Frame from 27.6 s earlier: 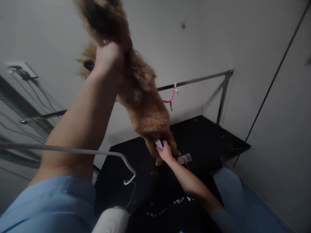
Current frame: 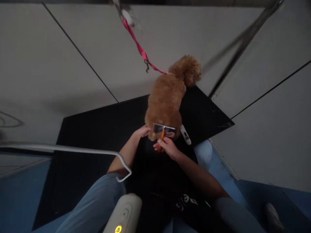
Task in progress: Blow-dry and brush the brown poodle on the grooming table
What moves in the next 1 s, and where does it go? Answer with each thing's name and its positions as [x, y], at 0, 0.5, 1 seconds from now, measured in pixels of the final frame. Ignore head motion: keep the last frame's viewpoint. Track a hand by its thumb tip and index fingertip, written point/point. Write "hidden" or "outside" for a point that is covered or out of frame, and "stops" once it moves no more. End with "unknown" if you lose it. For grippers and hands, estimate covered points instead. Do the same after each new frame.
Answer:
slicker brush with orange handle: [163, 133] [153, 156] [156, 150]
right hand: [154, 146]/[157, 150] [152, 153]/[152, 157] [151, 157]/[152, 163]

